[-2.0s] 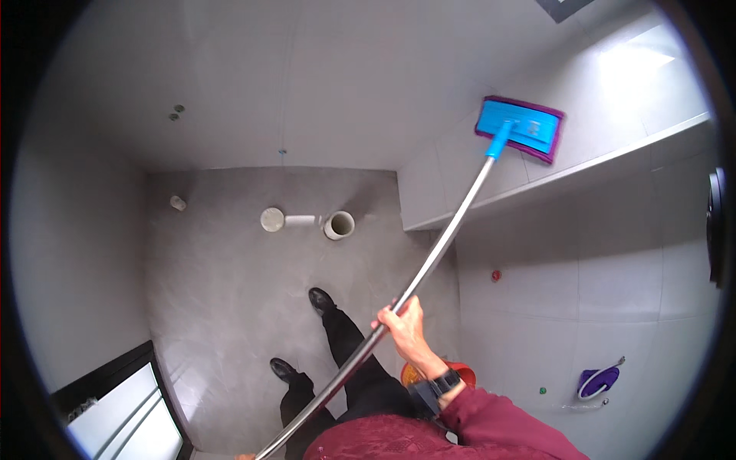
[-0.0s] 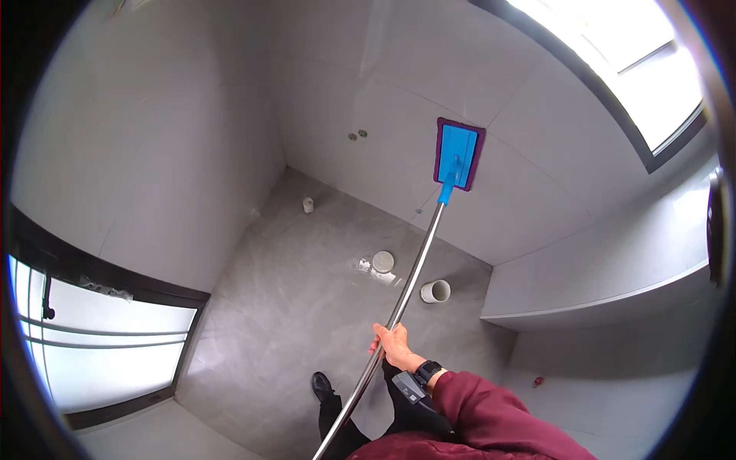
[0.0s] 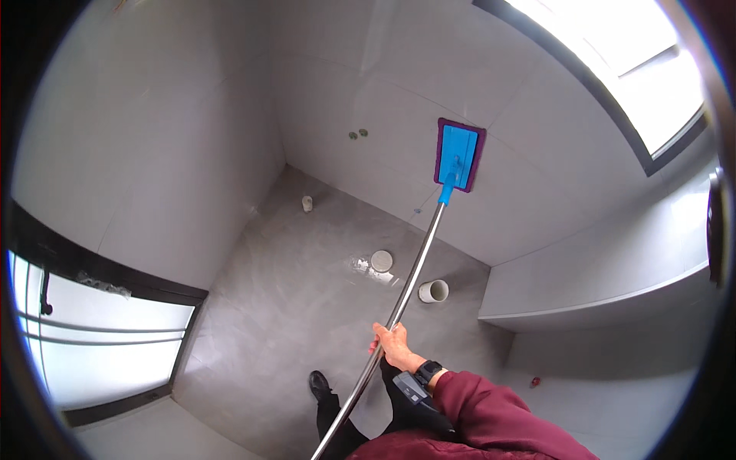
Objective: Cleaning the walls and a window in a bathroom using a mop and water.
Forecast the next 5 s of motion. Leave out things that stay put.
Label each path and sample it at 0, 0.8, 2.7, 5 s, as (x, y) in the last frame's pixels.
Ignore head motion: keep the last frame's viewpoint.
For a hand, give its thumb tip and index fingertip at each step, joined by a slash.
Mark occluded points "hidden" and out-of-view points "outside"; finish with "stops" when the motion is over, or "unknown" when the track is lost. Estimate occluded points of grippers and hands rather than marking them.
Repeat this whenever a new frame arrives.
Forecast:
blue flat mop with steel handle: (416, 270) (427, 9) hidden (290, 90)
left hand: outside (302, 376)/(295, 386) (340, 197)/(342, 157) (296, 409)/(294, 410)
right hand: (376, 329)/(382, 332) (383, 70)/(407, 63) unknown

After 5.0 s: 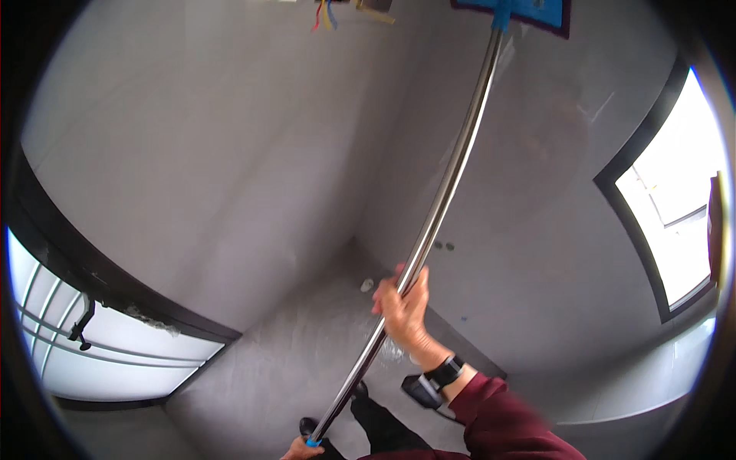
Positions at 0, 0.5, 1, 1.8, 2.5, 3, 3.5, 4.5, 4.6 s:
blue flat mop with steel handle: (443, 201) (360, 315) (347, 334) (391, 401) (321, 318) (343, 316) (351, 338) (281, 415) (279, 416)
left hand: (322, 449)/(317, 449) outside outside outside outside outside outside unknown
right hand: (389, 283)/(402, 270) (320, 378)/(334, 374) (329, 365)/(336, 365) (343, 429)/(344, 430) (294, 363)/(298, 367) (324, 370)/(327, 370) (344, 361)/(346, 361) outside outside

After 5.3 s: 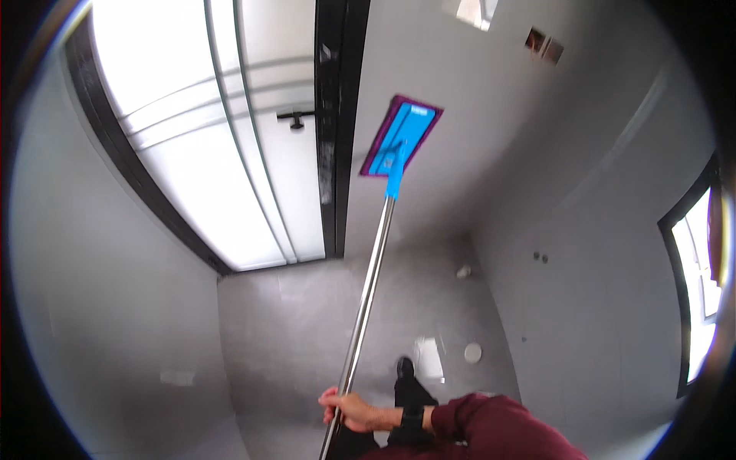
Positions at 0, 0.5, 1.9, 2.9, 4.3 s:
blue flat mop with steel handle: (373, 276) (391, 184) (429, 117) outside hidden
left hand: outside (305, 451)/(298, 455) (290, 414)/(294, 421) (377, 320)/(373, 312) (235, 390)/(226, 384)
right hand: (321, 401)/(323, 401) (308, 385)/(310, 386) (332, 325)/(337, 322) outside unknown

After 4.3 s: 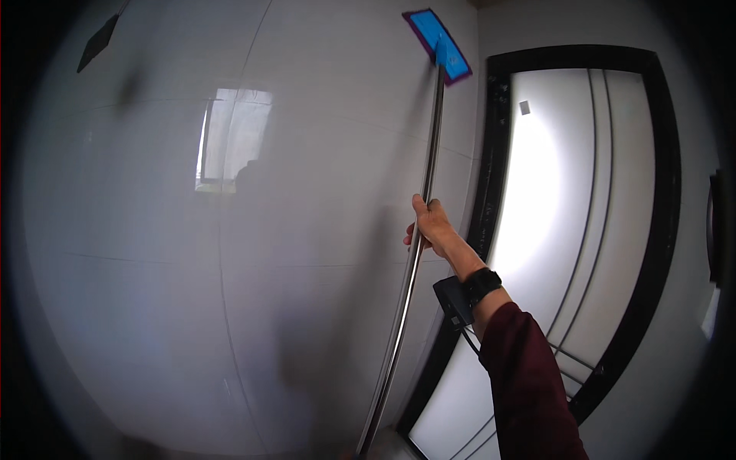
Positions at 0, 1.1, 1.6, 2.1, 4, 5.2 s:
blue flat mop with steel handle: (425, 201) outside (315, 386) (297, 359) (208, 378) (115, 305)
right hand: (406, 198)/(412, 209) (333, 432)/(334, 438) (330, 251)/(318, 255) (289, 209)/(296, 224) (249, 253)/(247, 259) (100, 422)/(109, 415)

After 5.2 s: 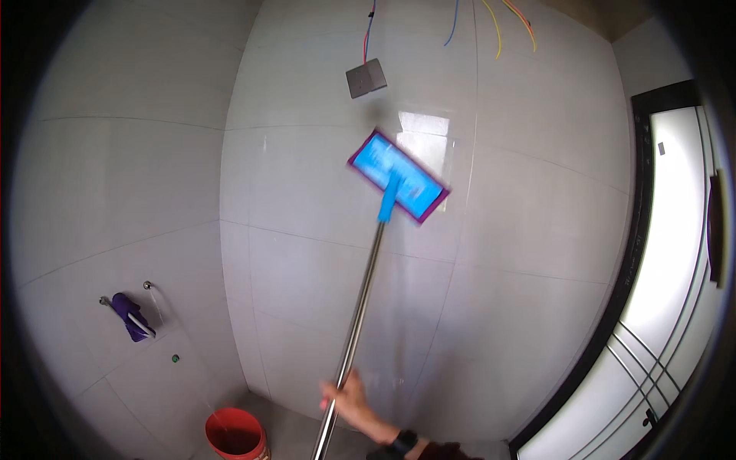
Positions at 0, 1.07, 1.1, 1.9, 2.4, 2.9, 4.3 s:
blue flat mop with steel handle: (363, 293) (311, 270) (307, 273) (279, 167) (260, 272) (266, 376) (198, 327)
left hand: outside outside outside (296, 363)/(288, 371) outside unknown
right hand: (323, 384)/(335, 379) (296, 378)/(306, 367) (292, 385)/(303, 375) (274, 161)/(283, 159) (255, 362)/(262, 353) outside (218, 444)/(225, 448)

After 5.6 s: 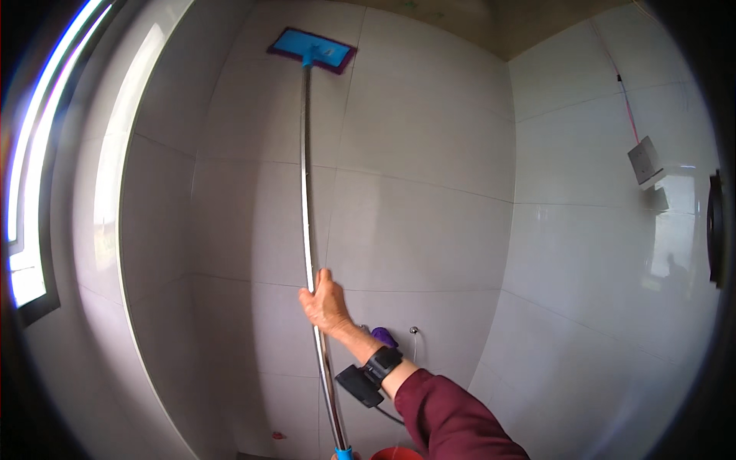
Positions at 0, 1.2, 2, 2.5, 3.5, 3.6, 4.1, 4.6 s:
blue flat mop with steel handle: (307, 236) (331, 347) (327, 382) (405, 429) (264, 455) outside outside outside
right hand: (305, 287)/(320, 284) (277, 396)/(287, 400) outside (412, 393)/(413, 394) outside outside outside outside

